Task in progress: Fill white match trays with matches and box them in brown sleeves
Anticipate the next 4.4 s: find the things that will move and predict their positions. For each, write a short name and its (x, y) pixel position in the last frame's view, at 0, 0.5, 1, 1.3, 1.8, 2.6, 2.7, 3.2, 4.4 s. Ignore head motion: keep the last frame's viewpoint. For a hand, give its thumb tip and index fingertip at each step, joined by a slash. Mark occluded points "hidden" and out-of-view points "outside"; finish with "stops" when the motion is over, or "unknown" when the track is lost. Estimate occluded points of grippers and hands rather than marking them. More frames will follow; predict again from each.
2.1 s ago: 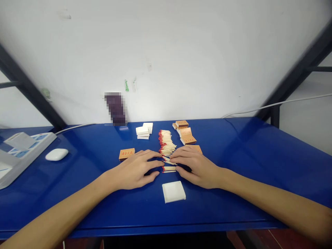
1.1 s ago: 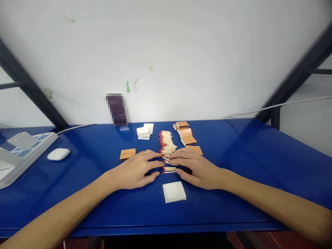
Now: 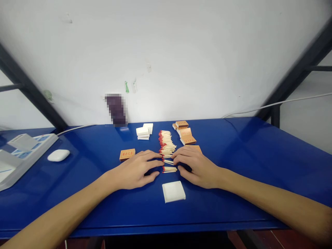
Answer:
left hand: (158, 173)/(166, 167) (157, 173)/(165, 164) (157, 172)/(160, 169) (157, 172)/(159, 172) (156, 173)/(161, 172) (158, 174)/(162, 169) (159, 174)/(163, 167) (163, 174)/(168, 161) (167, 167)/(161, 169)
right hand: (180, 166)/(174, 169) (178, 167)/(165, 162) (178, 168)/(166, 164) (178, 167)/(169, 166) (178, 168)/(169, 167) (178, 169)/(168, 170) (179, 168)/(170, 170) (178, 168)/(170, 165) (175, 172)/(167, 170)

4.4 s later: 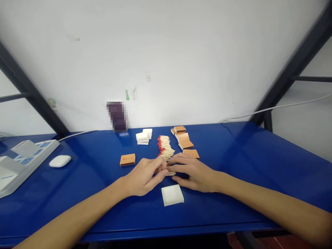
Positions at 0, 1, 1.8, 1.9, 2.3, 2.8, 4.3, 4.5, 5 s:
white match tray: (172, 195) (174, 196) (172, 188) stops
left hand: (166, 171)/(161, 173) (174, 207)/(171, 192) (165, 188)/(161, 177) (160, 171)/(158, 169) (168, 174)/(164, 168) (168, 175)/(167, 170) (166, 171)/(167, 171) stops
right hand: (174, 176)/(166, 174) (172, 175)/(166, 174) (174, 171)/(171, 174) (174, 171)/(171, 174) (174, 170)/(173, 174) (175, 170)/(173, 174) (175, 171)/(169, 173) stops

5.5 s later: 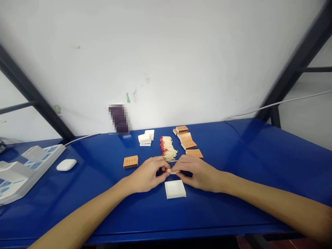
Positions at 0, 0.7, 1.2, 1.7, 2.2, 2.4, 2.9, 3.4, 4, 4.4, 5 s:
left hand: (169, 172)/(169, 175) (169, 173)/(169, 176) (169, 173)/(169, 176) (168, 173)/(168, 176) (169, 173)/(170, 175) (168, 173)/(170, 175) (168, 172)/(171, 174) (169, 173)/(170, 174) (170, 173)/(172, 173) (171, 173)/(173, 173) (172, 187)/(176, 173)

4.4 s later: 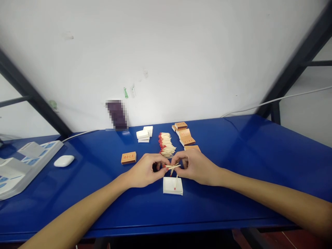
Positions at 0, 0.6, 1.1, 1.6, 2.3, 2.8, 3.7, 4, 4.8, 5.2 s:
small bunch of red-tipped matches: (172, 167) (171, 168) (173, 164) (172, 164) (170, 180) (171, 183) stops
left hand: (169, 169)/(171, 169) (170, 183)/(173, 169) (171, 191)/(176, 165) (170, 176)/(176, 156) (167, 168)/(173, 172) (167, 173)/(173, 174) (171, 180)/(167, 179) (172, 181)/(167, 180) (166, 173)/(170, 172) (165, 170)/(170, 173)
right hand: (174, 169)/(173, 170) (177, 170)/(174, 171) (177, 165)/(175, 166) (177, 163)/(176, 165) (178, 179)/(176, 185) (179, 181)/(177, 186) (186, 180)/(188, 184) (183, 183)/(185, 186) (175, 170)/(186, 176) (176, 170)/(180, 175)

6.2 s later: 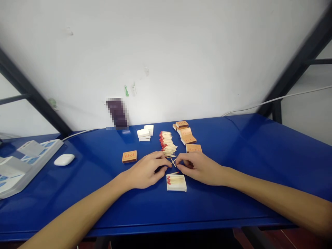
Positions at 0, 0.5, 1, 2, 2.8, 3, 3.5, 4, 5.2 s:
pair of red-tipped matches: (173, 162) (173, 162) (173, 165) (175, 179) hidden hidden hidden hidden hidden
single red-tipped match: hidden (174, 173) (174, 173) hidden (171, 173) (172, 172) (172, 173) (171, 172) (175, 160)
left hand: (166, 167)/(173, 169) (165, 168)/(173, 173) (165, 168)/(164, 168) (172, 192)/(171, 176) (165, 167)/(163, 169) (165, 166)/(163, 169) (166, 165)/(164, 169) (165, 158)/(166, 160) (167, 162)/(176, 163)
right hand: (179, 167)/(179, 170) (175, 166)/(173, 164) (177, 164)/(177, 168) (180, 184)/(181, 185) (176, 169)/(177, 174) (177, 168)/(178, 172) (177, 171)/(177, 173) (178, 173)/(177, 173) (183, 160)/(178, 165)

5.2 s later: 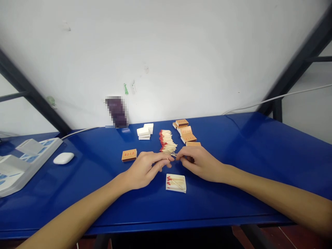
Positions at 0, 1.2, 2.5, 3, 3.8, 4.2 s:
white match tray: (176, 183) (176, 183) (174, 183) (173, 165) (172, 178) (172, 178)
small bunch of red-tipped matches: (175, 183) (175, 183) (174, 185) (173, 166) (172, 180) (172, 180)
left hand: (167, 161)/(175, 162) (163, 156)/(156, 160) (166, 163)/(161, 164) (165, 162)/(160, 164) (158, 158)/(160, 157) (158, 159)/(158, 158)
right hand: (183, 159)/(177, 163) (181, 172)/(175, 174) (178, 193)/(167, 187) (179, 170)/(169, 163) (176, 164)/(171, 162) (176, 162)/(170, 159)

